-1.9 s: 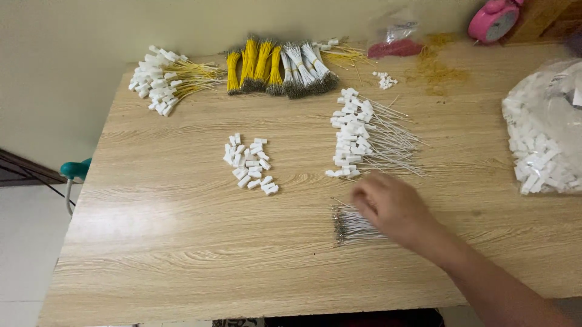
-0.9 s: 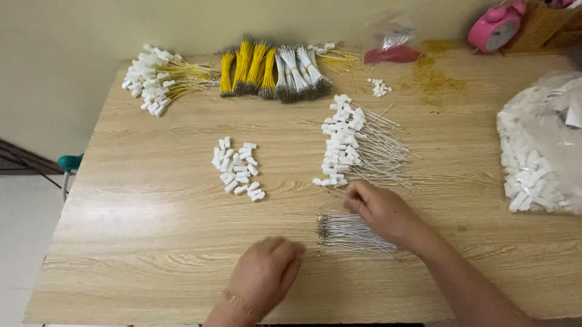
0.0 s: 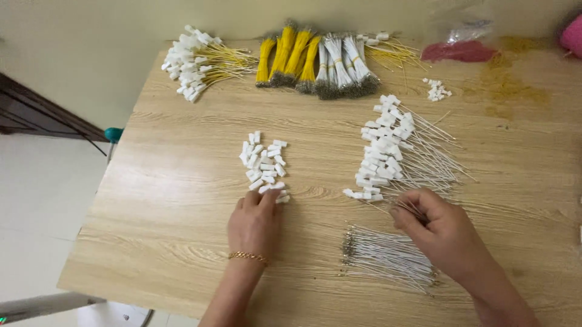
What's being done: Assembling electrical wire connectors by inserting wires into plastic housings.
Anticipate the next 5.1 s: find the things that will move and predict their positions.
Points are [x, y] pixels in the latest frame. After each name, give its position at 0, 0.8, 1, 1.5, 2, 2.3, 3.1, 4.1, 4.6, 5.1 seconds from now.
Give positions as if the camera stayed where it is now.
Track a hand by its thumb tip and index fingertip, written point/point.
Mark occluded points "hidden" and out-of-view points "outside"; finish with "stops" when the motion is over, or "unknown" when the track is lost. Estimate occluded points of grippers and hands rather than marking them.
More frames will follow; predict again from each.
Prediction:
first bunch of white wires: [407, 209] [406, 200] [403, 206] [402, 207] [399, 206] [403, 192] [406, 209] stops
white plastic connector housing: hidden [324, 191] [364, 190] [375, 198] [377, 199] hidden hidden hidden hidden hidden
white plastic connector housing: hidden hidden [287, 195] [287, 195] [287, 195] [287, 195] [381, 199] [385, 203] [386, 203] [391, 207]
left hand: [281, 203]/[278, 190] [323, 194]/[329, 183] [348, 186]/[356, 182] [358, 192]/[365, 189] [362, 196]/[364, 195] [341, 193]/[335, 176] [371, 206]/[376, 196] [373, 199]/[380, 197] [369, 200]/[375, 198] [374, 201]/[379, 202]
right hand: [395, 212]/[396, 208] [394, 209]/[395, 202] [389, 211]/[391, 203] [390, 210]/[395, 200] [391, 210]/[393, 203] [397, 200]/[395, 193] [393, 214]/[392, 209] [398, 213]/[394, 205] [403, 214]/[404, 206] [399, 216]/[402, 211]

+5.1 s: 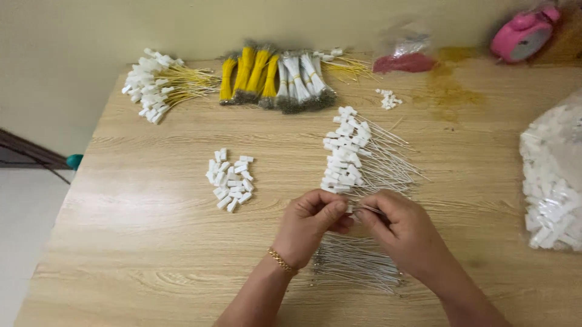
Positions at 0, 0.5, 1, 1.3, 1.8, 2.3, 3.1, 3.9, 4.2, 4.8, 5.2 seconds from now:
first bunch of white wires: [370, 209] [369, 205] [369, 203] [372, 206] [375, 191] [376, 197] [378, 199] [375, 209] [367, 206] [374, 192] [378, 196]
white plastic connector housing: hidden hidden hidden hidden hidden [330, 180] [350, 195] [350, 202] [354, 205] [349, 207] [349, 207]
left hand: [338, 204]/[343, 204] [338, 196]/[343, 200] [340, 196]/[344, 197] [342, 198]/[345, 199] [260, 168]/[252, 160] [320, 182]/[327, 177] [336, 188]/[351, 192] [346, 193]/[351, 202] [350, 195]/[354, 203] [248, 191]/[249, 191] [246, 185]/[246, 186]
right hand: [361, 215]/[364, 211] [358, 212]/[360, 209] [361, 208]/[363, 205] [360, 210]/[361, 208] [374, 195]/[368, 186] [368, 201]/[366, 201] [370, 207]/[368, 201] [364, 214]/[369, 210] [361, 214]/[362, 206] [368, 201]/[375, 185] [374, 203]/[381, 194]

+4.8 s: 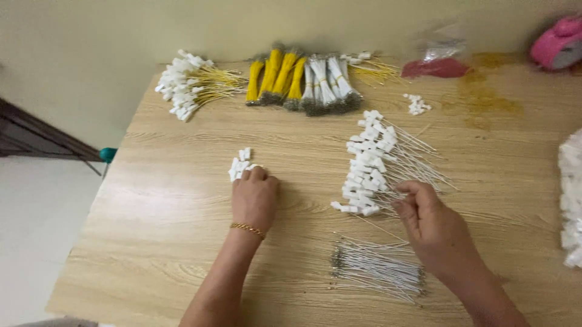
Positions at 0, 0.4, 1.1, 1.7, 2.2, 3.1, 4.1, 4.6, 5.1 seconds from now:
first bunch of white wires: [400, 195] [405, 200] [399, 208] [400, 207] [392, 209] hidden hidden hidden hidden
second bunch of white wires: hidden hidden hidden hidden hidden hidden [364, 244] [365, 225] [387, 216]
white plastic connector housing: hidden hidden [352, 195] [369, 192] [372, 200] [370, 210] [370, 210] [370, 210] hidden
white plastic connector housing: hidden hidden hidden hidden hidden hidden hidden [321, 219] [370, 218]
left hand: [271, 187]/[272, 187] [270, 181]/[269, 182] [339, 194]/[351, 187] [353, 190]/[359, 187] [356, 199]/[362, 195] [275, 201]/[265, 190] [268, 210]/[269, 204] [317, 220]/[321, 213] [363, 226]/[365, 218]
right hand: [394, 204]/[402, 188] [400, 206]/[408, 198] [396, 214]/[396, 209] [396, 213]/[401, 207] [390, 214]/[391, 206] [372, 228]/[376, 221] [361, 243]/[368, 237] [369, 237]/[378, 241] [384, 226]/[384, 226]

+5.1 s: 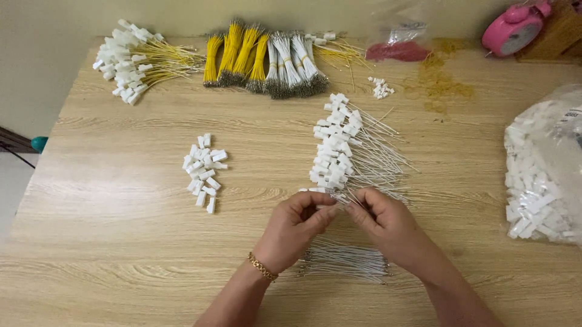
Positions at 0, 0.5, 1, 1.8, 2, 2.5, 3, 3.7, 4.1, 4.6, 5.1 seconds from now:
second bunch of white wires: [353, 200] [357, 196] [369, 196] [365, 194] [364, 202] [358, 202] [355, 201] [381, 175] [371, 185] [362, 193] [366, 191]
white plastic connector housing: [336, 203] [339, 199] [332, 197] [337, 200] [320, 187] [328, 194] [329, 196] [334, 199] [334, 199] hidden hidden
white plastic connector housing: [211, 205] [211, 205] [211, 205] [211, 205] [211, 205] [211, 205] [211, 205] [245, 200] [265, 197] [343, 194] [343, 198]
left hand: [330, 211]/[332, 204] [337, 205]/[340, 203] [330, 201]/[334, 188] [336, 207]/[346, 193] [324, 193]/[327, 182] [329, 196]/[329, 189] [331, 199]/[329, 190] [219, 201]/[213, 196] [269, 203]/[276, 193] [340, 199]/[342, 196] [333, 187]/[341, 190]
right hand: [350, 210]/[350, 210] [354, 204]/[349, 205] [356, 203]/[353, 200] [357, 205]/[356, 201] [358, 209]/[361, 202] [349, 210]/[354, 202] [348, 209]/[351, 202] [378, 181]/[373, 166] [363, 196]/[363, 196] [356, 204]/[354, 204] [359, 201]/[358, 204]

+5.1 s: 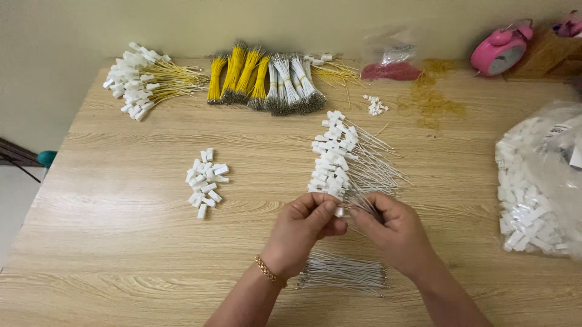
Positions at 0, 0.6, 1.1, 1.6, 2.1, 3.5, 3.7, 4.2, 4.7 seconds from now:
second bunch of white wires: [362, 205] [363, 212] [363, 209] [358, 209] [355, 207] [369, 192] [365, 188] [372, 203] [367, 205]
white plastic connector housing: [339, 212] [336, 208] [334, 209] [338, 214] [322, 210] hidden hidden hidden hidden
white plastic connector housing: hidden hidden hidden hidden hidden hidden hidden [317, 208] [337, 210]
left hand: [330, 202]/[337, 205] [325, 206]/[334, 204] [321, 209]/[332, 208] [325, 210]/[333, 213] [311, 214]/[316, 205] [230, 206]/[215, 201] [211, 207]/[203, 205] [308, 210]/[313, 203] [328, 205]/[337, 207]
right hand: [355, 215]/[354, 218] [352, 217]/[352, 215] [357, 216]/[359, 214] [352, 221]/[352, 217] [346, 216]/[350, 219] [369, 202]/[366, 196] [369, 199]/[361, 190] [357, 211]/[354, 209] [357, 215]/[352, 208]

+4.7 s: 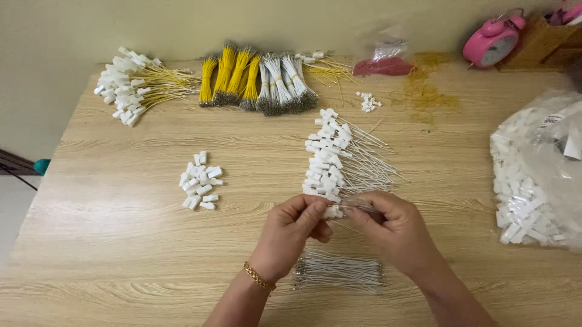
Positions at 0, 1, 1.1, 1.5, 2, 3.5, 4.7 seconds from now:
second bunch of white wires: [360, 205] [355, 215] [355, 216] [356, 213] [351, 208] [367, 202] [364, 214]
white plastic connector housing: hidden hidden hidden hidden hidden [282, 210] [327, 218]
left hand: [322, 207]/[331, 209] [309, 198]/[322, 205] [309, 197]/[322, 206] [313, 199]/[324, 207] [301, 199]/[302, 195] [274, 216]/[277, 202] [322, 223]/[332, 208]
right hand: [351, 215]/[346, 209] [350, 223]/[347, 209] [349, 223]/[347, 209] [349, 224]/[346, 213] [349, 216]/[344, 208] [357, 213]/[353, 211] [354, 222]/[356, 222]

